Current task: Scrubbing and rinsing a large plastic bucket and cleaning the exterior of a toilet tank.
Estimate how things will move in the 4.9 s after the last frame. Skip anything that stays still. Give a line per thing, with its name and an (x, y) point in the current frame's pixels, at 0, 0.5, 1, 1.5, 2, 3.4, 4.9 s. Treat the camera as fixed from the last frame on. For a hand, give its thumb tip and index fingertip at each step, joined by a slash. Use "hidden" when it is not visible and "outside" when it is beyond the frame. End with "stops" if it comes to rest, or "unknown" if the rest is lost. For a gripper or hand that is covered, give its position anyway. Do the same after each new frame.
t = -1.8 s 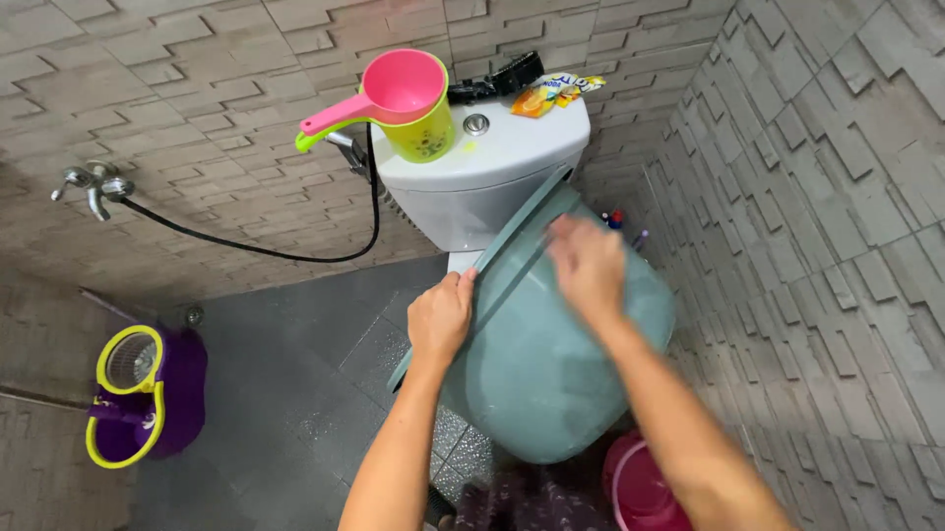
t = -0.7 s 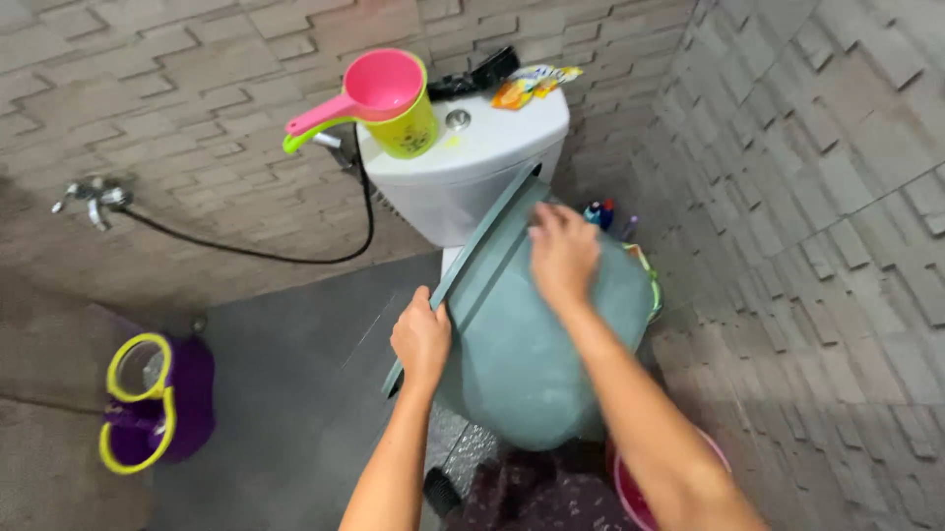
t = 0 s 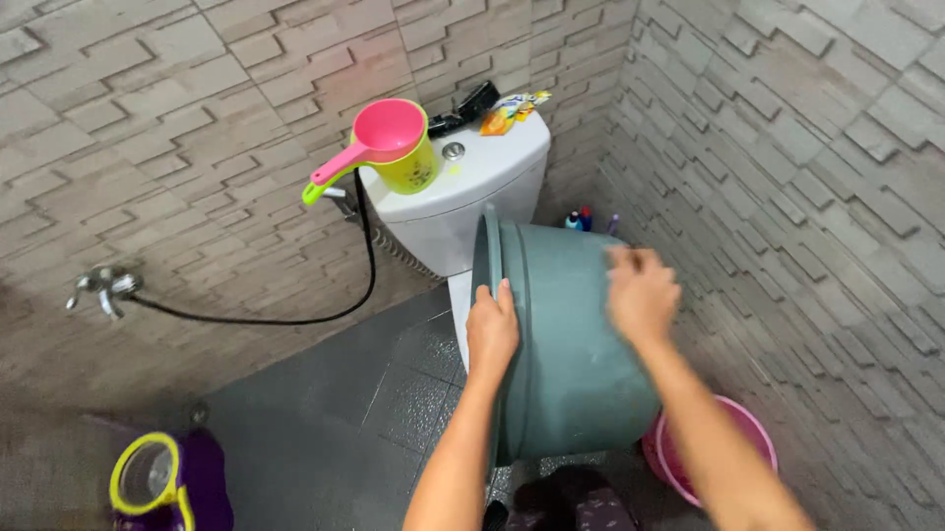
large gray-green plastic bucket: (567, 339) (566, 350) (550, 354) (553, 346) (571, 321) (576, 320) (580, 323)
small brown scrub brush: (629, 261) (673, 302) (661, 323) (575, 331) (573, 346) (530, 245) (547, 219)
left hand: (503, 281)/(493, 298) (517, 281)/(492, 288) (501, 287)/(487, 303) (501, 284)/(483, 297) (494, 280)/(476, 263) (496, 278)/(484, 266) (506, 308)/(493, 310)
right hand: (611, 275)/(611, 254) (654, 304)/(666, 287) (635, 325)/(649, 310) (568, 331)/(584, 326) (560, 367)/(553, 343) (529, 261)/(526, 248) (538, 216)/(542, 204)

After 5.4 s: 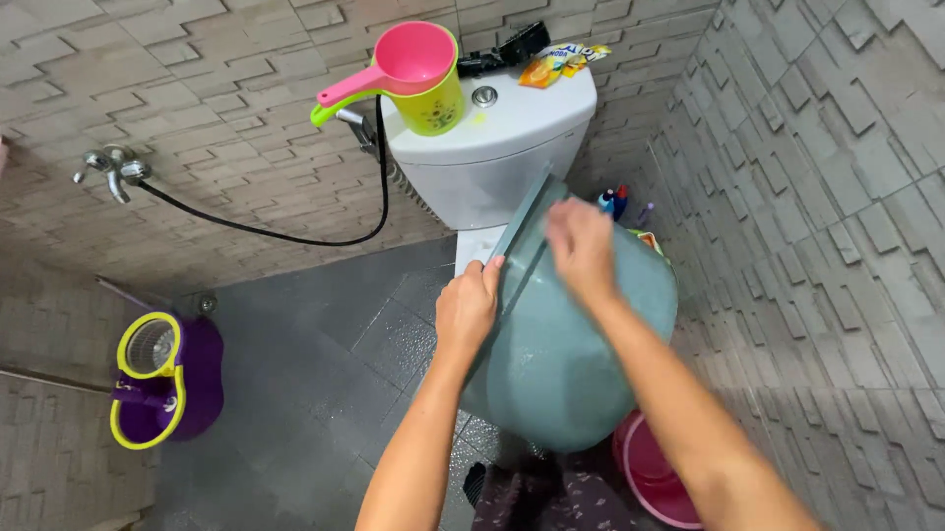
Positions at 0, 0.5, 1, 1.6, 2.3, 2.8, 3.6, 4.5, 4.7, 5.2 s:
large gray-green plastic bucket: (564, 324) (568, 324) (562, 313) (568, 310) (558, 323) (556, 317) (566, 312) (563, 305) (591, 283) (582, 306)
small brown scrub brush: (558, 224) (572, 220) (665, 259) (551, 290) (666, 305) (656, 265) (574, 196) (579, 181) (574, 197) (581, 182)
left hand: (499, 258)/(483, 280) (510, 258)/(488, 266) (491, 267)/(483, 256) (489, 274)/(479, 268) (485, 284)/(475, 270) (485, 285)/(475, 273) (485, 279)/(476, 272) (488, 274)/(479, 268) (493, 282)/(481, 284) (515, 258)/(494, 264)
right hand: (552, 229)/(553, 212) (564, 223)/(567, 201) (651, 255)/(661, 250) (533, 313)/(532, 286) (648, 303)/(664, 283) (633, 268)/(641, 252) (559, 208)/(559, 187) (575, 177)/(581, 165) (568, 202)/(579, 176) (569, 204)/(571, 173)

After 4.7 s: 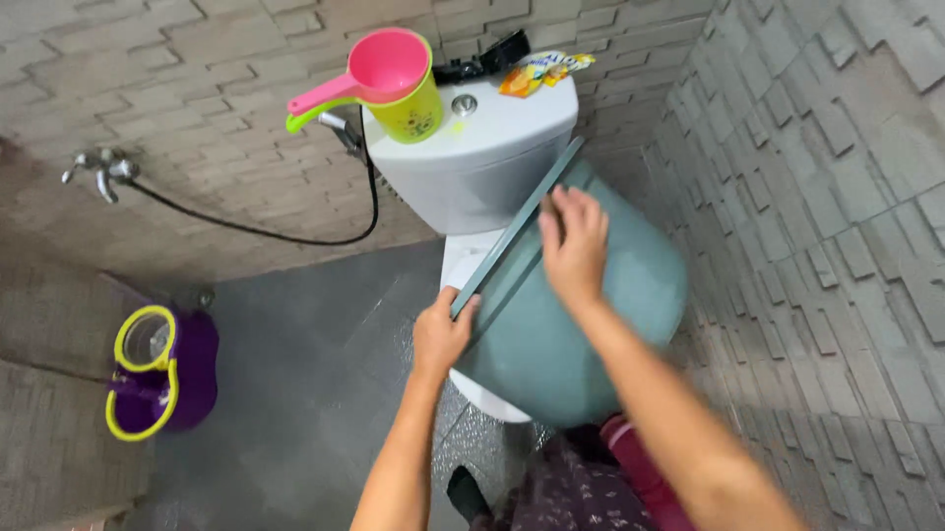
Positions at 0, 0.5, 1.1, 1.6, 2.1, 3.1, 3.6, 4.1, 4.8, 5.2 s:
large gray-green plastic bucket: (569, 298) (558, 321) (557, 315) (551, 317) (543, 321) (541, 312) (541, 307) (539, 319) (530, 334) (534, 317)
small brown scrub brush: (552, 212) (561, 196) (514, 323) (530, 313) (534, 218) (502, 271) (533, 252) (556, 225) (517, 273) (539, 251)
left hand: (470, 294)/(459, 294) (493, 271)/(473, 275) (479, 277)/(472, 259) (473, 276)/(465, 262) (457, 296)/(449, 281) (462, 265)/(457, 281) (460, 262)/(459, 283) (459, 265)/(457, 288) (473, 273)/(455, 269) (465, 272)/(455, 265)
right hand: (546, 218)/(557, 191) (549, 217)/(552, 186) (513, 320)/(510, 293) (522, 325)/(519, 302) (523, 232)/(524, 201) (494, 288)/(494, 257) (528, 270)/(522, 238) (548, 235)/(553, 207) (513, 287)/(515, 257) (531, 265)/(530, 237)

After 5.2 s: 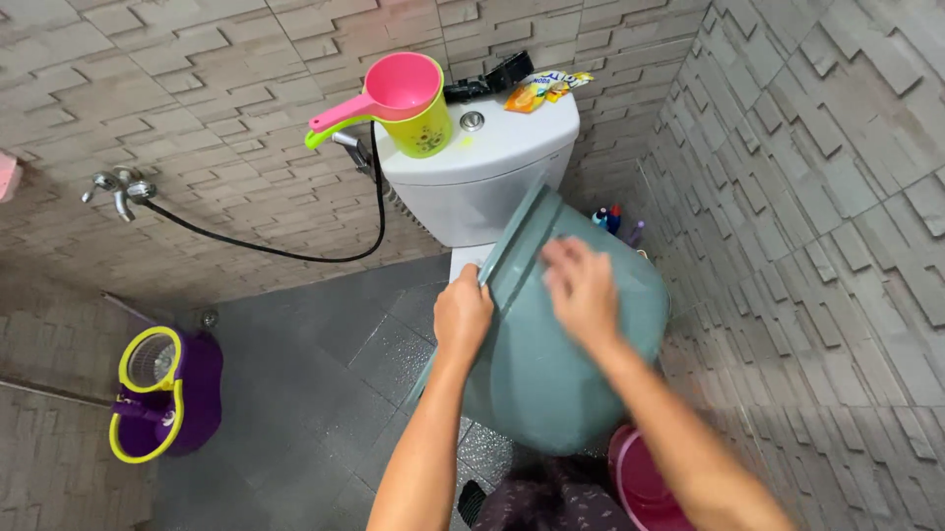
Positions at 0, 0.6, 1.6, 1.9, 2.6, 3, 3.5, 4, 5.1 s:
large gray-green plastic bucket: (552, 324) (554, 321) (549, 321) (553, 317) (551, 317) (550, 323) (552, 324) (553, 323) (580, 319)
small brown scrub brush: (557, 260) (524, 283) (555, 233) (531, 315) (654, 274) (662, 294) (670, 315) (588, 282) (671, 250)
left hand: (484, 282)/(474, 277) (478, 291)/(469, 286) (482, 271)/(477, 289) (481, 289)/(467, 287) (474, 295)/(464, 285) (475, 289)/(465, 286) (469, 294)/(459, 293) (466, 294)/(455, 295) (517, 274)/(508, 297)
right hand: (549, 274)/(548, 247) (522, 297)/(520, 275) (546, 240)/(549, 222) (523, 332)/(522, 303) (655, 277)/(661, 262) (656, 299)/(670, 280) (663, 315)/(676, 293) (571, 308)/(579, 278) (651, 253)/(665, 239)

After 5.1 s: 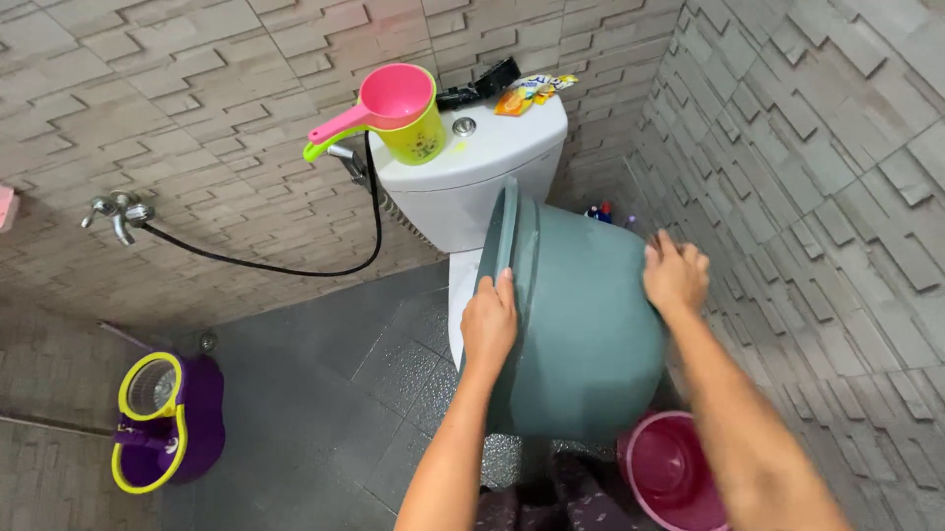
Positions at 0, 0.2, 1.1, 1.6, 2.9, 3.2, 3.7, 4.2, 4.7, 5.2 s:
large gray-green plastic bucket: (570, 317) (576, 322) (563, 330) (568, 339) (559, 326) (568, 314) (571, 312) (569, 317) (565, 314) (559, 310)
small brown scrub brush: (656, 248) (545, 253) (546, 275) (543, 312) (623, 250) (612, 234) (615, 226) (538, 218) (519, 231) (519, 252)
left hand: (507, 276)/(499, 299) (506, 277)/(501, 301) (502, 284)/(496, 305) (514, 291)/(497, 306) (498, 257)/(486, 276) (495, 263)/(483, 283) (496, 266)/(484, 284) (486, 263)/(486, 278) (484, 265)/(484, 283) (494, 263)/(479, 283)
right hand: (636, 251)/(649, 237) (543, 266)/(545, 241) (534, 289)/(542, 261) (541, 320)/(548, 290) (617, 252)/(622, 246) (599, 245)/(601, 224) (607, 235)/(605, 213) (529, 233)/(528, 214) (516, 239)/(514, 218) (512, 268)/(511, 240)

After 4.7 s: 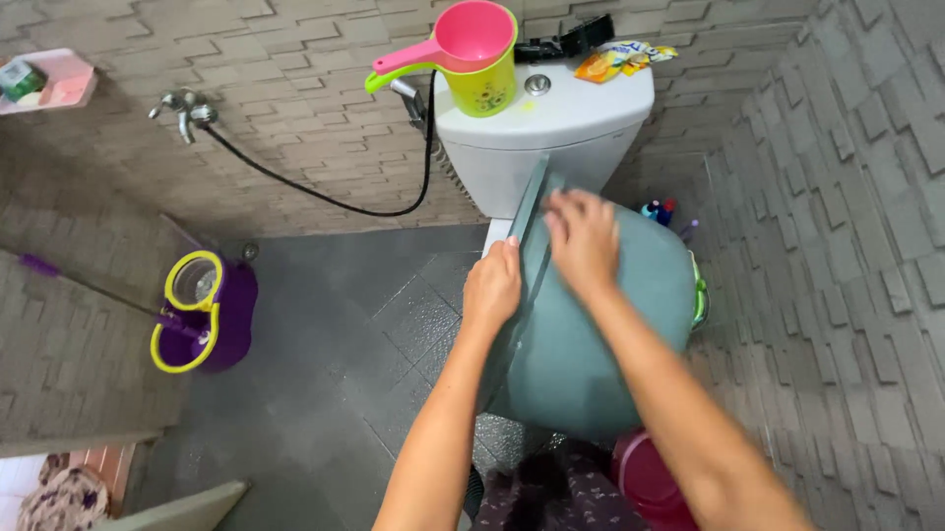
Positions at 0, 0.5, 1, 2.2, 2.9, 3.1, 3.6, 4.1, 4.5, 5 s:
large gray-green plastic bucket: (588, 310) (582, 304) (577, 303) (574, 311) (577, 313) (577, 317) (576, 314) (567, 319) (574, 302) (567, 305)
small brown scrub brush: (557, 212) (552, 235) (620, 235) (549, 222) (555, 219) (561, 233) (599, 259) (639, 255) (620, 246) (673, 238)
left hand: (512, 242)/(508, 261) (522, 243)/(504, 260) (506, 293)/(493, 289) (498, 246)/(497, 264) (510, 256)/(492, 273) (512, 261)/(492, 271) (506, 263)/(490, 273) (513, 260)/(499, 265) (520, 310)/(499, 303) (493, 230)/(484, 252)
right hand: (551, 220)/(554, 198) (540, 251)/(546, 220) (612, 241)/(624, 218) (539, 236)/(544, 211) (548, 229)/(554, 206) (554, 250)/(559, 224) (584, 287)/(590, 265) (628, 261)/(643, 234) (598, 259)/(618, 224) (650, 240)/(663, 229)

